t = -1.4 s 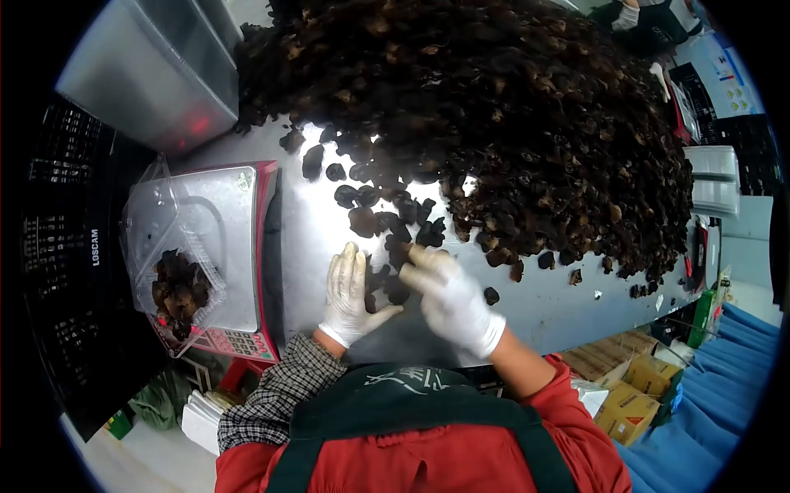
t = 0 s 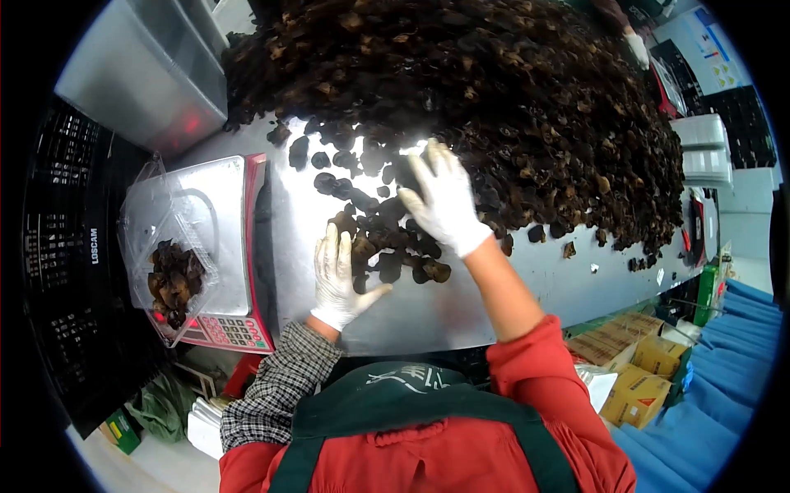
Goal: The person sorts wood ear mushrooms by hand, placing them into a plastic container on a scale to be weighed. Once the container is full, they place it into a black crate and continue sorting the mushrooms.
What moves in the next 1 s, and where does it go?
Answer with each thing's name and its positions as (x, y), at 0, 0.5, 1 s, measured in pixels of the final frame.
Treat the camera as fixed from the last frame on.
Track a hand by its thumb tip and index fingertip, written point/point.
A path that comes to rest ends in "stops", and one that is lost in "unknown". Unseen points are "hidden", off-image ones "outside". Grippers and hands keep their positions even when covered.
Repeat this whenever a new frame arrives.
left hand: (386, 289)/(344, 233) (387, 289)/(349, 234) (394, 294)/(361, 233)
right hand: (407, 198)/(415, 161) (445, 218)/(464, 186) (387, 225)/(402, 186)

